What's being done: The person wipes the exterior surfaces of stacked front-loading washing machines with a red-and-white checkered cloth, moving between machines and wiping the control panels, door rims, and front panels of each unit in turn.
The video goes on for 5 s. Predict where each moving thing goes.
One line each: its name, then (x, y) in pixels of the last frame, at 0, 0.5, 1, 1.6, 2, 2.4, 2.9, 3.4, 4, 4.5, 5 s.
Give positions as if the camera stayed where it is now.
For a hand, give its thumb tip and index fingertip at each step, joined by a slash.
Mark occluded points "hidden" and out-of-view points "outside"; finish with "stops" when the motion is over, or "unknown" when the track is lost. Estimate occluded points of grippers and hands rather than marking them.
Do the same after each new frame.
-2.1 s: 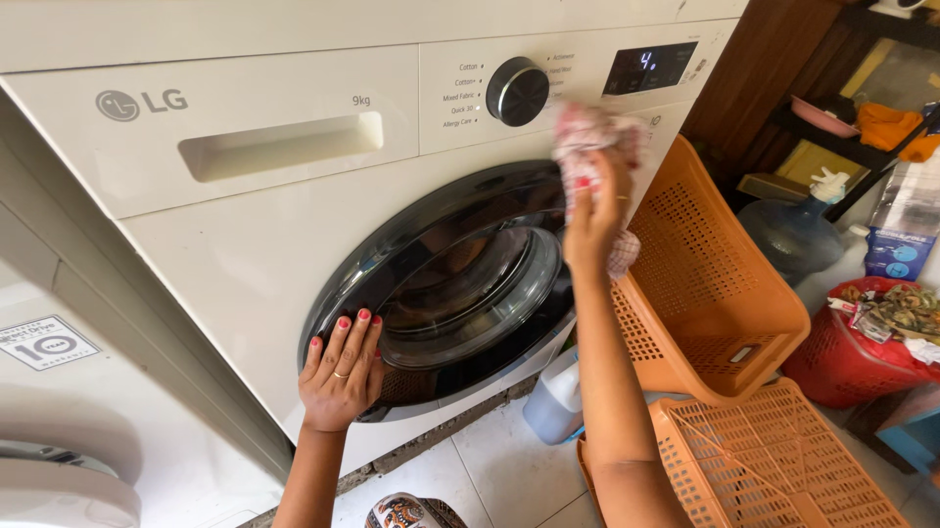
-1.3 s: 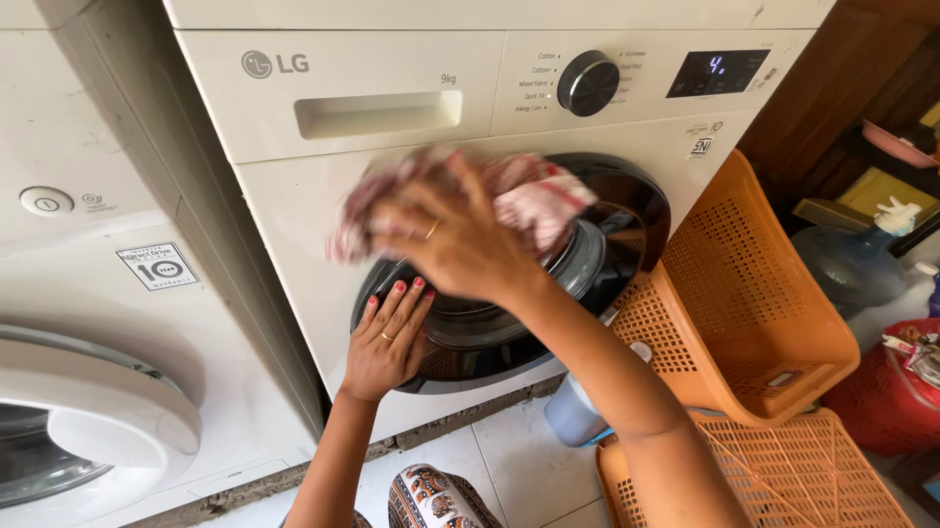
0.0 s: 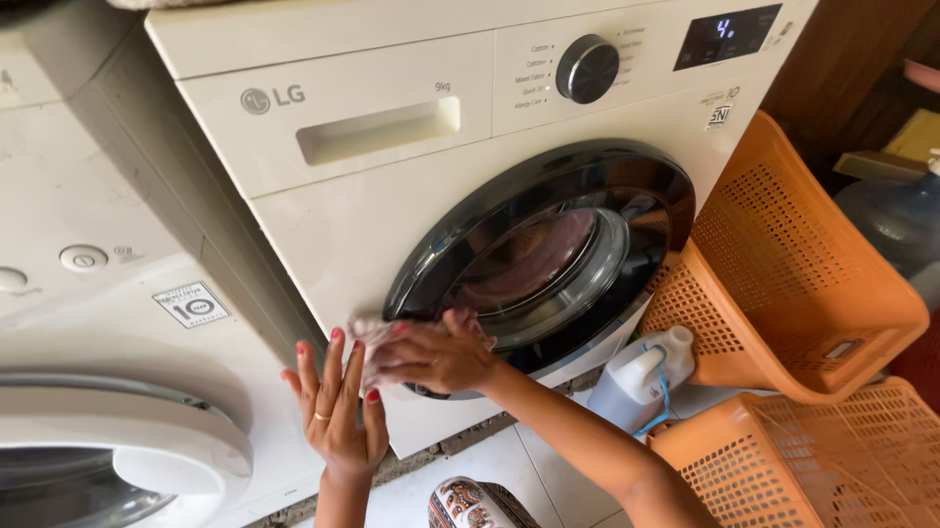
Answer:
red-and-white checkered cloth: (404, 343) (409, 294) (442, 220) (424, 309) (512, 382) (613, 352) (753, 243) (526, 228) (653, 208) (498, 306) (580, 260)
left hand: (365, 384)/(358, 344) (382, 356)/(364, 316) (382, 348)/(373, 308) (364, 353)/(351, 305) (409, 319)/(405, 274) (423, 308)/(432, 277) (427, 322)/(439, 293) (454, 335)/(426, 295) (454, 324)/(440, 289) (462, 325)/(446, 286) (463, 326)/(449, 289)
right hand: (401, 366)/(377, 354) (380, 333)/(360, 313) (435, 259)/(417, 252) (377, 351)/(368, 339) (472, 416)/(448, 401) (577, 389)/(560, 376) (707, 254)/(698, 248) (505, 277)/(506, 266) (646, 203)/(672, 186) (491, 317)/(481, 303) (568, 279)/(554, 257)

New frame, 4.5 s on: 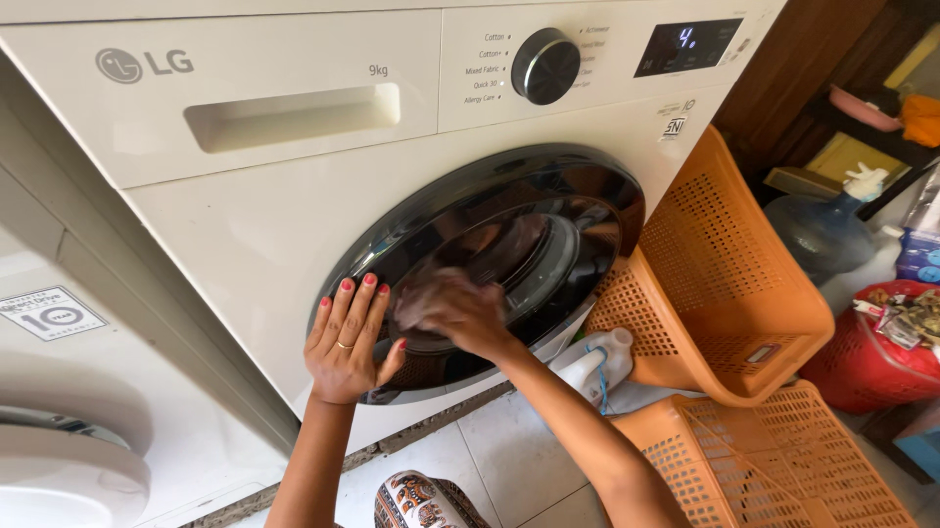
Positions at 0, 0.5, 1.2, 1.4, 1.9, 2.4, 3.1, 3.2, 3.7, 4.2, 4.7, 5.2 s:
red-and-white checkered cloth: (441, 305) (527, 260) (511, 209) (614, 217) (502, 366) (604, 250) (503, 253) (500, 279) (523, 230) (373, 288) (281, 192) (340, 402)
left hand: (398, 329)/(383, 287) (399, 330)/(385, 290) (400, 340)/(371, 291) (400, 340)/(375, 290) (398, 338)/(377, 291) (399, 343)/(381, 295) (402, 337)/(387, 292) (405, 336)/(390, 291) (411, 350)/(352, 294) (249, 336)/(205, 287) (211, 204)/(168, 111) (363, 261)/(350, 201)
right hand: (433, 317)/(423, 302) (514, 279)/(502, 256) (480, 238)/(508, 194) (597, 215)/(642, 196) (493, 368)/(498, 344) (567, 264)/(557, 258) (499, 231)/(512, 211) (492, 264)/(505, 236) (519, 239)/(540, 211) (360, 279)/(344, 261) (232, 194)/(194, 139) (317, 394)/(296, 367)

